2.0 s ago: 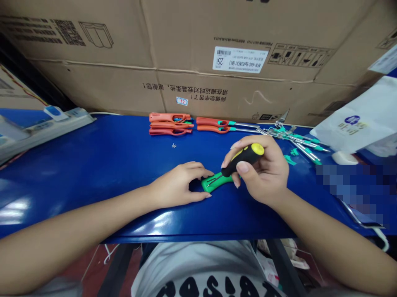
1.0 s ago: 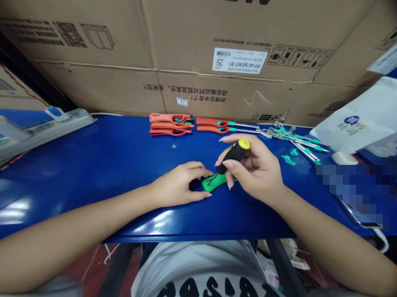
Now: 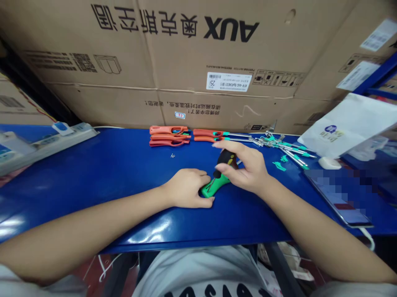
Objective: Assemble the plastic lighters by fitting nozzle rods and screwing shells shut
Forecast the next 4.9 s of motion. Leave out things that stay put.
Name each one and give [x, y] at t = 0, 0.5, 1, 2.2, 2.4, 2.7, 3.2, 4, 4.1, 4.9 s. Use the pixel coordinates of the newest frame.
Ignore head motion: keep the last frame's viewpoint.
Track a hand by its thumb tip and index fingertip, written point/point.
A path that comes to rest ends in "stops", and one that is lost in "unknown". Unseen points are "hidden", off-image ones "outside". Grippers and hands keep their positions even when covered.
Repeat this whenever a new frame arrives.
black and yellow screwdriver: [224, 163] [218, 163] [227, 167] [222, 171] [220, 168] [218, 163] [224, 165] [225, 167] [225, 169] [220, 166]
right hand: [216, 165]/[212, 147] [220, 165]/[205, 147] [215, 172]/[210, 157] [219, 175]/[210, 158] [215, 173]/[208, 159] [219, 165]/[208, 152] [214, 172]/[211, 156] [215, 175]/[210, 156] [217, 176]/[210, 157] [223, 172]/[207, 157]

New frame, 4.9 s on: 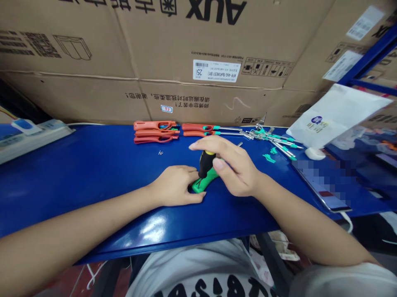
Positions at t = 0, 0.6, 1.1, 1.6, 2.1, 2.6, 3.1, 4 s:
black and yellow screwdriver: [207, 163] [206, 166] [212, 168] [207, 162] [206, 166] [213, 161] [210, 167] [209, 158]
right hand: [210, 169]/[192, 153] [204, 170]/[194, 160] [206, 171]/[196, 158] [210, 162]/[195, 150] [209, 169]/[192, 159] [202, 170]/[195, 158] [202, 177]/[194, 167] [202, 172]/[194, 147]

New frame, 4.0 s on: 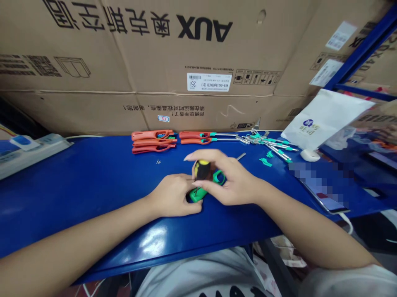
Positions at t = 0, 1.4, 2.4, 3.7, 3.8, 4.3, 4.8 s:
green utility lighter: [201, 192] [190, 150] [201, 129] [193, 130] stops
black and yellow screwdriver: [202, 171] [265, 167] [265, 166] [264, 161] stops
red lighter shell half: [153, 143] [153, 143] [153, 143] [154, 134] [180, 149] [201, 194] [201, 186]
red lighter shell half: [153, 145] [153, 145] [153, 145] [154, 137] [180, 152] [201, 199] [201, 191]
left hand: [197, 200]/[195, 196] [185, 154]/[185, 148] [193, 131]/[192, 130] [157, 143]/[162, 141] [174, 156]/[178, 154] [198, 199]/[208, 187] [192, 193]/[200, 178]
right hand: [198, 182]/[189, 157] [257, 160]/[256, 158] [256, 162]/[254, 158] [224, 156]/[220, 156] [221, 158]/[216, 153] [206, 204]/[206, 188] [206, 198]/[208, 182]

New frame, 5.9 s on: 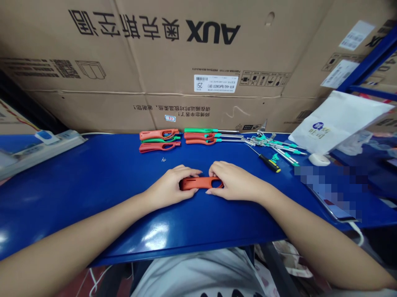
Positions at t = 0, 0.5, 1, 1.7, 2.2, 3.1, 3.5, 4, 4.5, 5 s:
red lighter shell half: [201, 181] [208, 158] [208, 202] [202, 195] [199, 191] stops
red lighter shell half: [201, 186] [202, 183] [199, 176] [201, 176] [200, 176] [199, 173] stops
wired igniter and nozzle assembly: hidden hidden hidden hidden hidden hidden hidden [274, 137] [217, 148] [205, 161]
left hand: [195, 189]/[202, 174] [194, 189]/[199, 162] [197, 183]/[198, 177] [193, 193]/[204, 183] [195, 186]/[200, 183] [196, 200]/[207, 187] [196, 199]/[213, 187] [196, 198]/[213, 189] [194, 197]/[205, 189] [190, 185]/[201, 180]
right hand: [209, 192]/[212, 180] [214, 159]/[216, 165] [215, 197]/[218, 195] [215, 186]/[212, 180] [215, 186]/[212, 185] [258, 145]/[258, 142] [274, 151]/[277, 143] [277, 140]/[273, 137] [228, 152]/[225, 152] [216, 166]/[212, 163]

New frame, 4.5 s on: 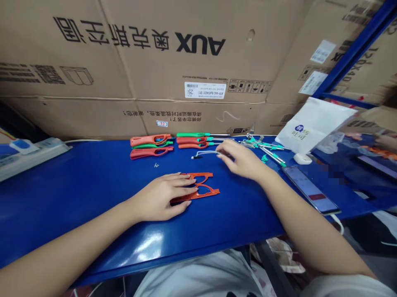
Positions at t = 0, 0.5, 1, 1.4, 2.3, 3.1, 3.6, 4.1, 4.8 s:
wired igniter and nozzle assembly: [210, 152] [198, 165] [199, 171] [197, 171] [195, 168] [198, 177] [198, 182] [199, 179] [203, 182]
left hand: [188, 202]/[199, 192] [184, 189]/[195, 184] [184, 188]/[193, 180] [187, 186]/[193, 179] [181, 174]/[183, 172] [183, 176]/[186, 173] [185, 181]/[189, 179] [188, 189]/[196, 183] [186, 186]/[194, 181]
right hand: [220, 155]/[217, 155] [209, 169]/[205, 167] [206, 180]/[216, 181] [208, 179]/[210, 180] [207, 173]/[205, 169] [211, 176]/[212, 181] [211, 182]/[211, 182] [209, 172]/[225, 175] [209, 184]/[224, 182]

